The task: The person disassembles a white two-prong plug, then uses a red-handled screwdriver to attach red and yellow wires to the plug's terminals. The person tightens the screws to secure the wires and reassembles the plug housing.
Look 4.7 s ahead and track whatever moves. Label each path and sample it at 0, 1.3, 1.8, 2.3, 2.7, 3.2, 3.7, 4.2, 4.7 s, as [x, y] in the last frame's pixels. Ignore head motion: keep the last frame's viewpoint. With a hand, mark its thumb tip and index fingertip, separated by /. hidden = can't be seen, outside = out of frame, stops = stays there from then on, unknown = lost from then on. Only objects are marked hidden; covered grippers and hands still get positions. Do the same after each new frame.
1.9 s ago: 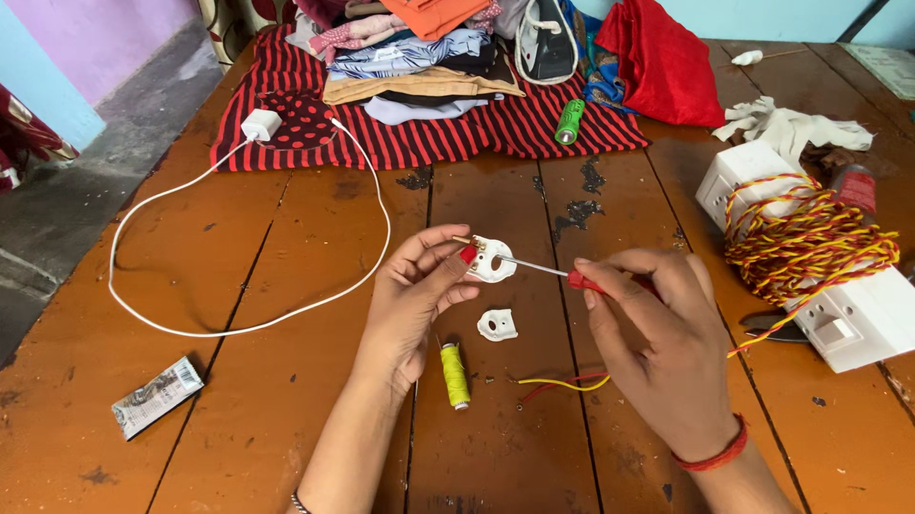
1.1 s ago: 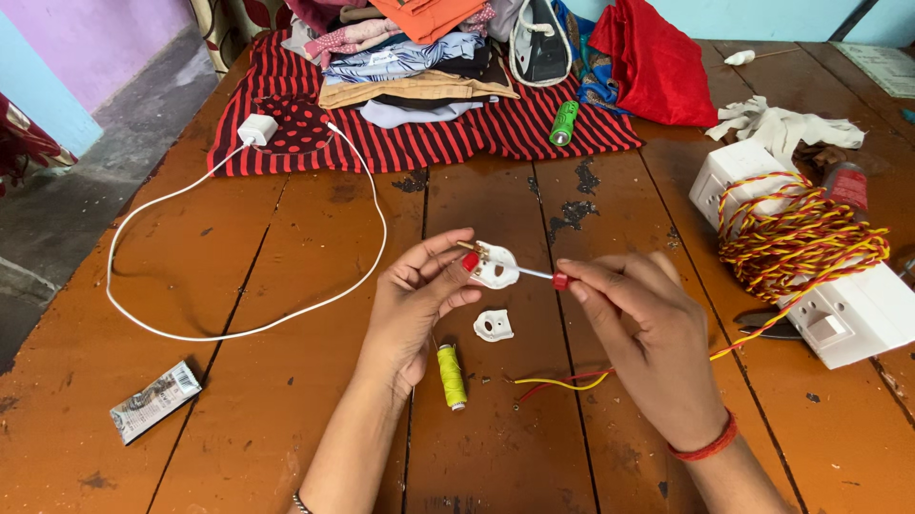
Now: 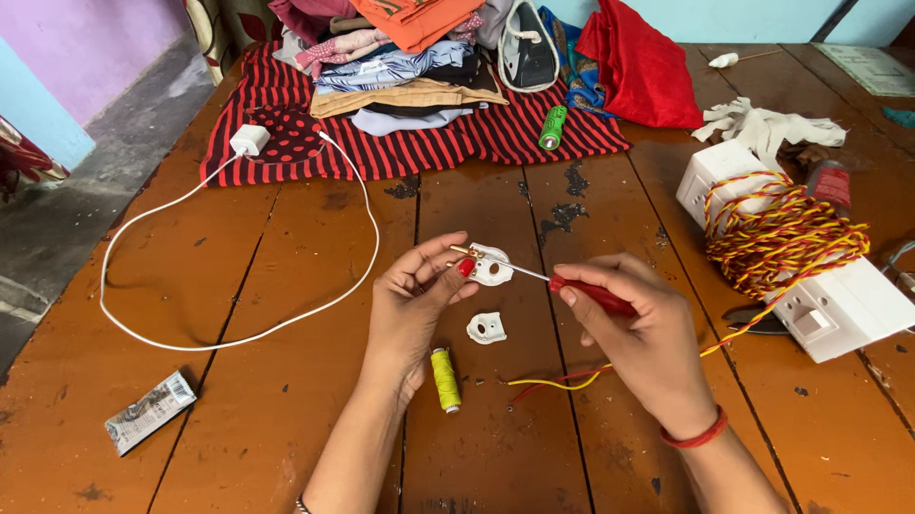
white two-prong plug body: [488, 266] [491, 271] [494, 273] [491, 271] [493, 272] [491, 282] [484, 285] [494, 320] [489, 336]
red-handled screwdriver: [559, 284] [559, 292] [563, 297] [559, 294] [559, 299] [571, 313] [549, 314] [561, 316] [567, 318]
red and yellow twisted wire: [576, 383] [576, 383] [576, 383] [576, 383] [576, 383] [576, 383] [567, 378] [596, 337] [599, 330]
left hand: [464, 269]/[464, 237] [470, 270]/[472, 241] [472, 272]/[476, 243] [470, 271]/[474, 240] [470, 271]/[474, 242] [470, 276]/[471, 252] [467, 280]/[471, 255] [485, 310]/[481, 282] [482, 324]/[478, 301]
right hand: [566, 298]/[557, 270] [559, 305]/[549, 279] [561, 312]/[551, 292] [563, 302]/[550, 283] [556, 314]/[547, 292] [576, 322]/[570, 308] [541, 390]/[543, 366] [565, 342]/[563, 337] [569, 329]/[566, 327]

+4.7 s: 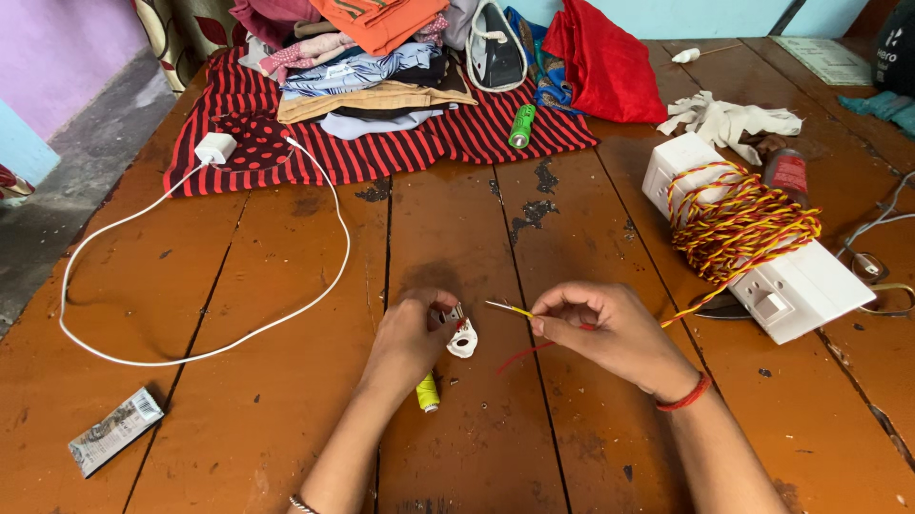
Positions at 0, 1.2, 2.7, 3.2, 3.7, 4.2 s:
white two-prong plug body: [462, 337] [484, 309] [495, 315] [498, 317] [504, 329] [505, 335]
red-handled screwdriver: [535, 316] [531, 313] [548, 316] [552, 317] [560, 318] [568, 319]
red and yellow twisted wire: [566, 326] [545, 292] [557, 305] [555, 298] [554, 292] [550, 288]
left hand: [454, 326]/[449, 303] [466, 309]/[466, 270] [480, 319]/[486, 280] [480, 316]/[484, 282] [484, 322]/[491, 289] [485, 321]/[495, 291]
right hand: [537, 326]/[535, 324] [528, 304]/[528, 291] [522, 306]/[545, 279] [521, 302]/[545, 278] [525, 300]/[549, 275] [525, 298]/[536, 280]

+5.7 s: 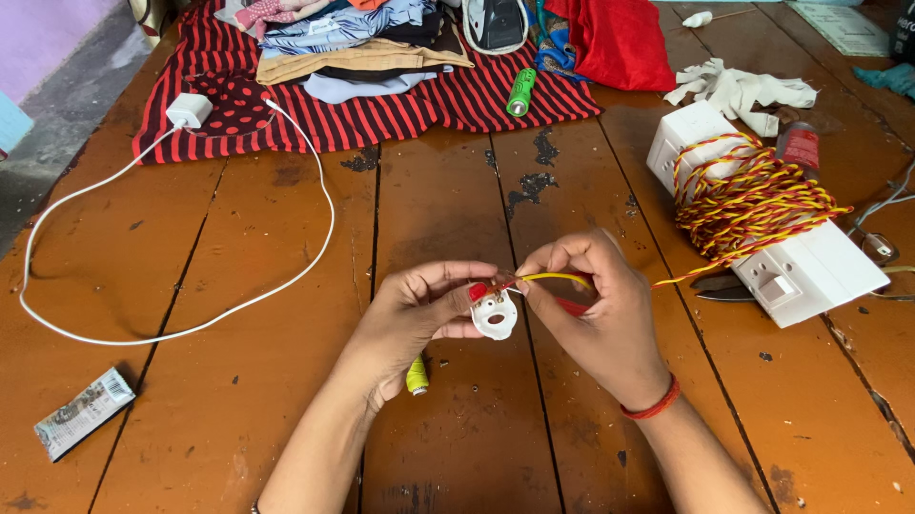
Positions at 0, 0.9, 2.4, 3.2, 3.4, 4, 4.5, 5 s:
white two-prong plug body: [493, 313] [493, 313] [496, 318] [493, 321] [495, 327] [489, 340] [474, 314] [460, 296]
red-handled screwdriver: [563, 304] [556, 305] [546, 303] [557, 300] [557, 301] [556, 303] [559, 306] [537, 308]
red and yellow twisted wire: [555, 276] [553, 285] [532, 295] [539, 279] [536, 284] [534, 293] [513, 275] [528, 268]
left hand: [477, 289]/[495, 273] [477, 291]/[493, 270] [483, 297]/[495, 270] [485, 295]/[502, 282] [486, 302]/[496, 291] [494, 317]/[501, 305] [473, 288]/[481, 281] [455, 273]/[460, 264]
right hand: [531, 284]/[553, 268] [520, 287]/[549, 276] [519, 302]/[528, 277] [517, 295]/[537, 269] [517, 301]/[526, 287] [514, 311]/[504, 296] [524, 297]/[534, 282] [552, 331]/[555, 312]

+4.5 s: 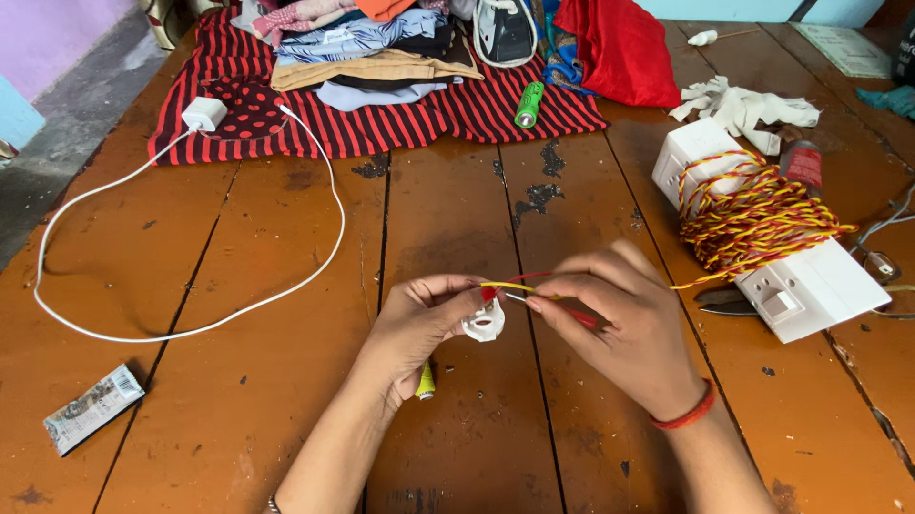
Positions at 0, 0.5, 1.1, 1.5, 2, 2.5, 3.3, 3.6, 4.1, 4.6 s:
white two-prong plug body: [483, 320] [469, 302] [452, 299] [465, 301] [490, 319] [513, 333] [514, 353] [517, 353] [518, 356] [507, 329]
red-handled screwdriver: [569, 314] [544, 316] [514, 314] [556, 274] [560, 291] [561, 296] [550, 312] [558, 320] [556, 321] [586, 305]
red and yellow twisted wire: [523, 283] [537, 276] [504, 272] [512, 281] [533, 307] [547, 323] [522, 319] [537, 331] [535, 330] [539, 297]
left hand: [483, 294]/[490, 288] [465, 279]/[470, 270] [449, 272]/[458, 263] [463, 281]/[470, 270] [474, 288]/[498, 284] [489, 312]/[511, 299] [497, 326]/[510, 320] [499, 321]/[512, 317] [500, 328]/[513, 322] [483, 308]/[497, 298]
right hand: [534, 304]/[545, 290] [559, 339]/[563, 320] [510, 326]/[508, 290] [531, 302]/[554, 276] [543, 301]/[539, 287] [553, 305]/[542, 292] [548, 317]/[525, 290] [549, 323]/[529, 302] [548, 324]/[524, 300] [567, 326]/[559, 288]

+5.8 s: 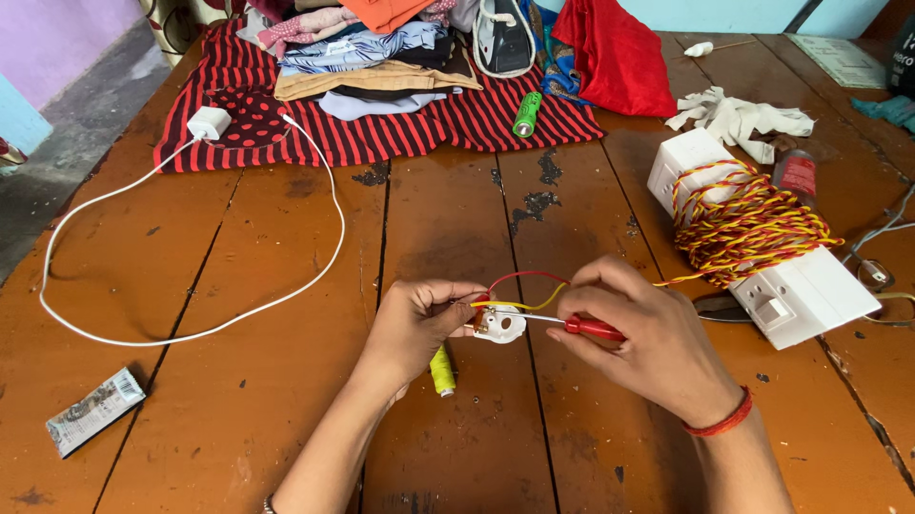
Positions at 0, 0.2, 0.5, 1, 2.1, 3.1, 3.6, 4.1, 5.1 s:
red-handled screwdriver: [572, 324] [564, 325] [567, 323] [576, 324] [582, 313] [576, 317] [574, 312] [570, 303] [563, 313]
right hand: [555, 336]/[568, 317] [552, 335]/[556, 317] [561, 336]/[565, 317] [564, 337]/[564, 317] [583, 329]/[584, 311] [576, 333]/[573, 305] [577, 330]/[586, 312] [572, 316]/[578, 299] [565, 333]/[558, 303]

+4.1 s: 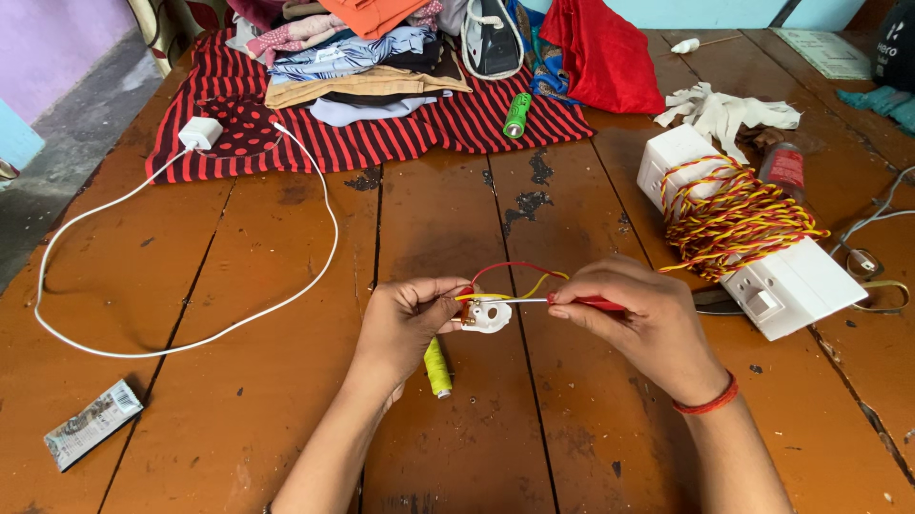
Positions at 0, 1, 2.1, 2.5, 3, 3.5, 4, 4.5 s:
right hand: [560, 313]/[565, 296] [555, 329]/[546, 300] [543, 338]/[543, 297] [540, 307]/[550, 291] [549, 317]/[546, 303] [553, 314]/[542, 298] [549, 311]/[557, 285] [549, 304]/[547, 287]

